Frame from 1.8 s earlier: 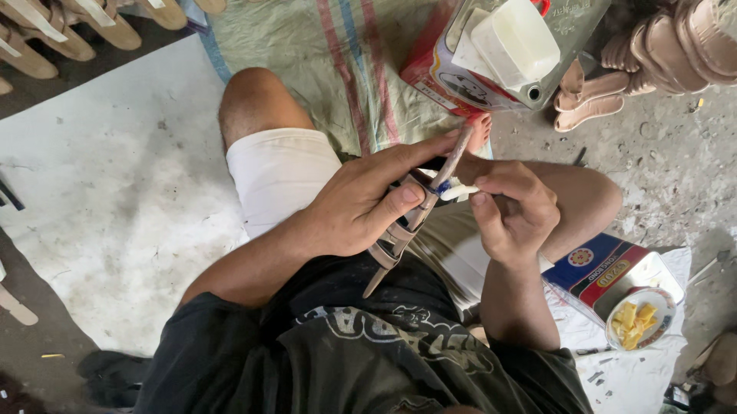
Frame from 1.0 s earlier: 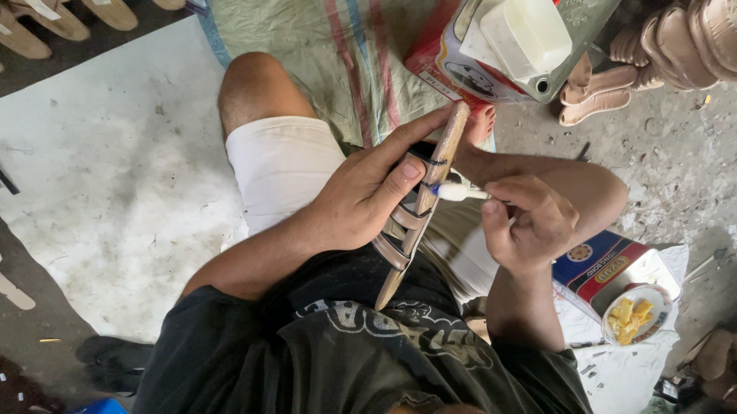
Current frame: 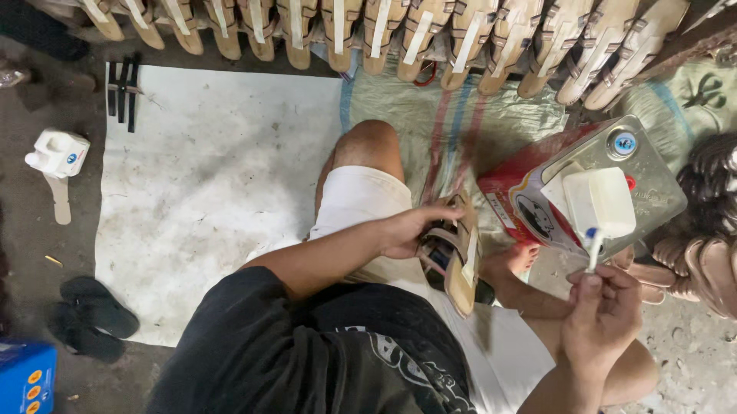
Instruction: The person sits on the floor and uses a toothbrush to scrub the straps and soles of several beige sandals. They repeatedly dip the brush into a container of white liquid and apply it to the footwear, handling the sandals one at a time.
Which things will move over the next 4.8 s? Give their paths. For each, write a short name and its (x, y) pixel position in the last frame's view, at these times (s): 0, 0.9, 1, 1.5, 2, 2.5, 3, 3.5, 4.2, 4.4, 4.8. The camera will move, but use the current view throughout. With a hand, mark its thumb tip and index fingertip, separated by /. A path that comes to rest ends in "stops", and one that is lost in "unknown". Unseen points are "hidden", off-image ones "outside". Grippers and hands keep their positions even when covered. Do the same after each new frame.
white and blue toothbrush: (593, 262) (617, 322) (620, 318) (610, 301) (606, 303) (607, 305) (607, 303) (607, 306) (567, 311) (552, 321) (608, 312)
beige strappy sandal: (455, 253) (659, 243) (657, 240) (637, 224) (635, 230) (635, 232) (634, 231) (633, 233) (591, 231) (550, 237) (474, 257)
beige strappy sandal with pearl studs: hidden hidden outside (408, 50) (362, 56) (353, 61) (350, 53) outside hidden hidden hidden
left hand: (456, 206)/(466, 205) outside outside outside outside outside outside outside (573, 164)/(568, 154) (513, 198)/(529, 183) (469, 212)/(485, 204)
right hand: (584, 276)/(588, 273) (597, 298)/(598, 286) (598, 295)/(599, 283) (588, 279)/(589, 270) (586, 281)/(589, 272) (586, 282)/(589, 273) (586, 281)/(589, 273) (583, 283)/(586, 278) (543, 292)/(553, 281) (517, 308)/(515, 292) (607, 324)/(615, 316)

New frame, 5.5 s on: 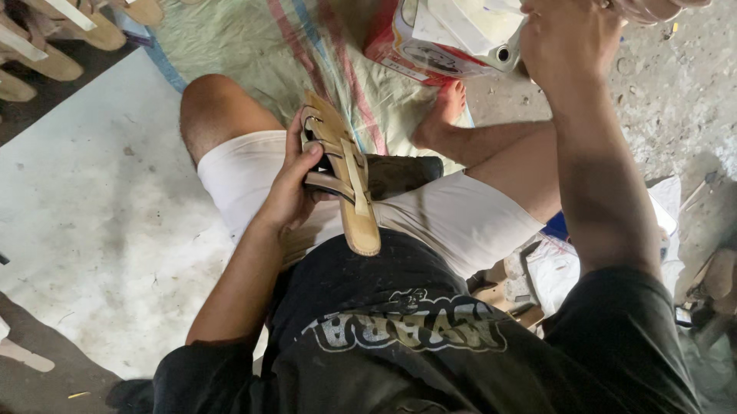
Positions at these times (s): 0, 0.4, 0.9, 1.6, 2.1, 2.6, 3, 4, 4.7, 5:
white and blue toothbrush: (505, 120) (499, 120) (450, 173) (449, 199) (451, 185) (443, 149) (471, 173) (441, 121) (439, 157) (452, 165)
beige strappy sandal: (341, 173) (383, 176) (402, 205) (392, 188) (401, 201) (391, 193) (366, 97) (358, 72) (378, 111) (379, 111)
left hand: (318, 146)/(308, 109) (374, 158)/(361, 95) (402, 203)/(392, 129) (387, 179)/(362, 116) (400, 199)/(378, 131) (372, 207)/(359, 127) (331, 114)/(294, 36) (363, 118)/(380, 114) (373, 171)/(388, 165) (375, 181)/(390, 172)
right hand: (544, 27)/(530, 22) (505, 123)/(502, 109) (449, 171)/(451, 165) (453, 192)/(454, 191) (460, 183)/(460, 180) (454, 155)/(451, 149) (423, 192)/(413, 168) (447, 130)/(451, 117) (445, 157)/(449, 152) (459, 163)/(464, 157)

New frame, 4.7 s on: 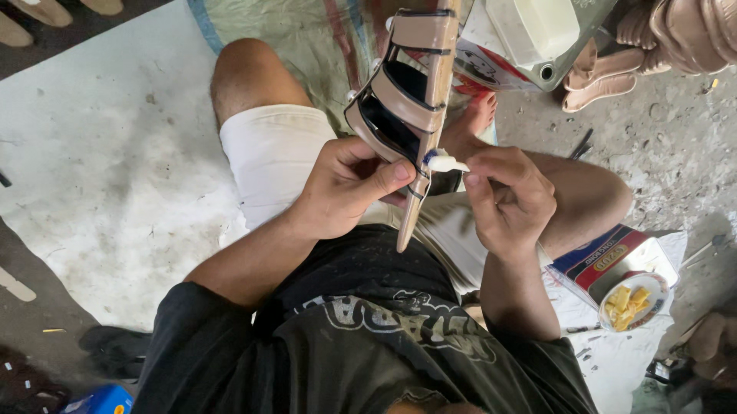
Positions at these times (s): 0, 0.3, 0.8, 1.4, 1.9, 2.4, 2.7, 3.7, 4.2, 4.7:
white and blue toothbrush: (466, 168) (479, 178) (455, 197) (469, 198) (460, 175) (535, 80) (573, 31) (436, 185) (436, 190) (461, 213)
beige strappy sandal: (417, 109) (419, 109) (396, 100) (407, 114) (419, 125) (375, 112) (362, 108) (403, 103) (415, 114) (422, 109)
left hand: (400, 168)/(415, 165) (401, 179)/(417, 173) (394, 162)/(416, 149) (402, 170)/(416, 165) (384, 159)/(418, 136) (345, 117)/(391, 120) (332, 114)/(379, 114) (383, 115)/(408, 87) (393, 115)/(435, 108) (397, 103)/(443, 109)
right hand: (472, 169)/(477, 165) (486, 177)/(492, 172) (457, 195)/(465, 193) (478, 197)/(483, 193) (469, 172)/(470, 163) (563, 17)/(560, 12) (589, 39)/(586, 39) (441, 182)/(445, 178) (446, 187)/(447, 184) (436, 200)/(458, 176)

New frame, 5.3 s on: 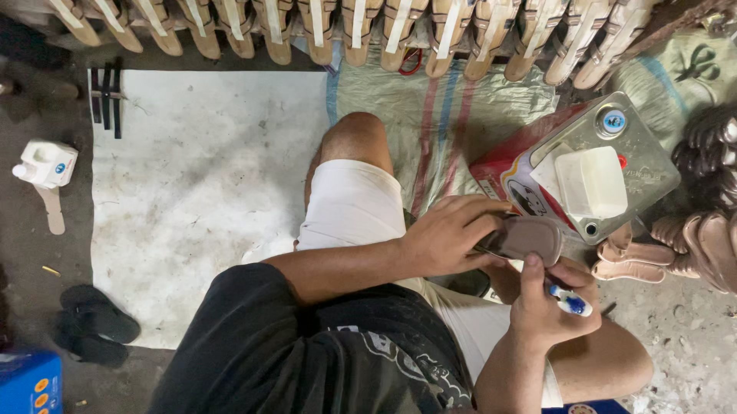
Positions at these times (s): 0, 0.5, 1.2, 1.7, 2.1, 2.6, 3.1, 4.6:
white and blue toothbrush: (558, 293) (513, 273) (513, 285) (546, 279) (545, 280) (529, 283) (534, 284) (536, 297)
beige strappy sandal: (518, 238) (493, 243) (494, 251) (504, 266) (498, 269) (498, 267) (496, 268) (478, 241)
left hand: (499, 267)/(502, 225) (472, 269)/(490, 237) (473, 282)/(501, 228) (478, 289)/(518, 248) (491, 278)/(529, 234) (498, 260)/(526, 217) (497, 251)/(523, 215) (460, 266)/(480, 195)
right hand: (531, 256)/(549, 265) (517, 282)/(524, 274) (517, 286)/(525, 283) (544, 281)/(554, 276) (544, 282)/(555, 279) (531, 283)/(540, 284) (536, 288)/(543, 285) (540, 296)/(543, 286)

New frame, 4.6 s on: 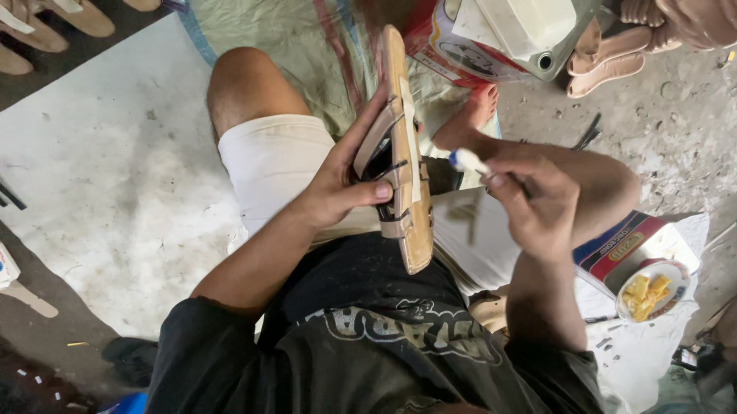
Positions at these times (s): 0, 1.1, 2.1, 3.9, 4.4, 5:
white and blue toothbrush: (493, 175) (458, 209) (538, 105) outside outside (529, 5)
beige strappy sandal: (401, 152) (409, 163) (415, 157) hidden hidden hidden
left hand: (391, 192)/(382, 91) (406, 200)/(389, 101) (444, 208)/(421, 128) unknown
right hand: (497, 172)/(496, 160) (462, 207)/(464, 204) (507, 148)/(488, 120) outside outside (475, 46)/(485, 35)

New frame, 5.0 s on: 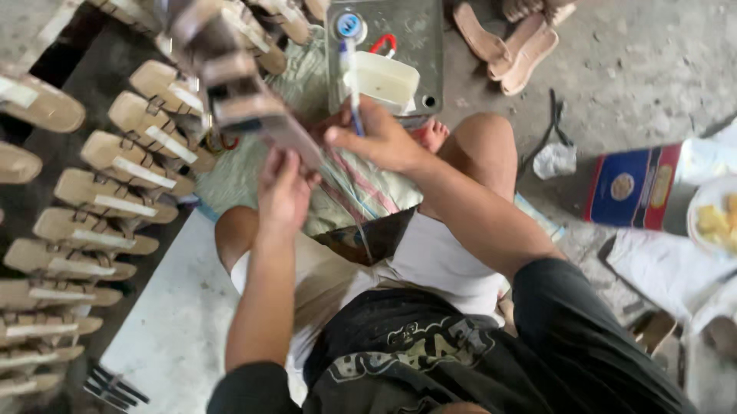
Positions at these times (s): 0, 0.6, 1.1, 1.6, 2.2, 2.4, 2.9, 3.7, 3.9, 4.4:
white and blue toothbrush: (354, 94) (391, 261) (365, 248) (429, 125) (425, 77) (439, 123) (374, 234) (377, 256) (379, 241) (383, 247)
beige strappy sandal: (236, 83) (320, 252) (296, 278) (315, 242) (316, 242) (315, 228) (315, 214) (333, 237) (342, 245) (342, 251)
left hand: (287, 148)/(288, 132) (274, 282)/(289, 235) (254, 307)/(250, 245) (331, 271)/(282, 222) (342, 267)/(296, 233) (338, 253)/(294, 222) (353, 264)/(323, 250) (357, 286)/(317, 258) (360, 295)/(320, 263) (357, 295)/(308, 244)
right hand: (334, 137)/(345, 124) (358, 319)/(382, 280) (355, 308)/(358, 260) (436, 136)/(437, 123) (438, 85)/(429, 79) (450, 128)/(440, 117) (380, 236)/(374, 227) (380, 254)/(377, 247) (381, 246)/(380, 238) (385, 250)/(383, 243)

